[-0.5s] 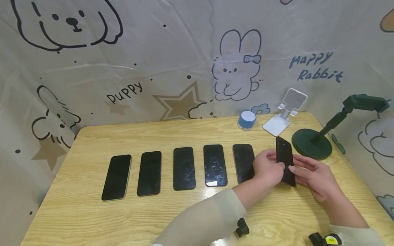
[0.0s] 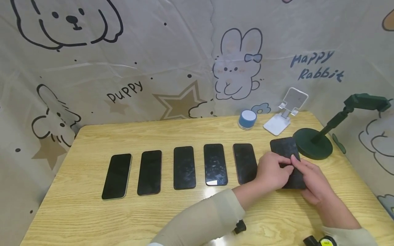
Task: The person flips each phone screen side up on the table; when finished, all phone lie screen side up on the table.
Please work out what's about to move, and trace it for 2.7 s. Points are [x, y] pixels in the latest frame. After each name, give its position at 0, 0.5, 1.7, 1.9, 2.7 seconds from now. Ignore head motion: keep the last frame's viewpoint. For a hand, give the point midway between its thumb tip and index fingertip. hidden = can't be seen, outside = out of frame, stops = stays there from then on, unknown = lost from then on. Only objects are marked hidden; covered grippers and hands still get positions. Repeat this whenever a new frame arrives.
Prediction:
black smartphone: [288, 163] [289, 162] [280, 162] [280, 162] [277, 163]
left hand: [289, 161] [276, 154] [275, 160] [278, 161] [261, 153]

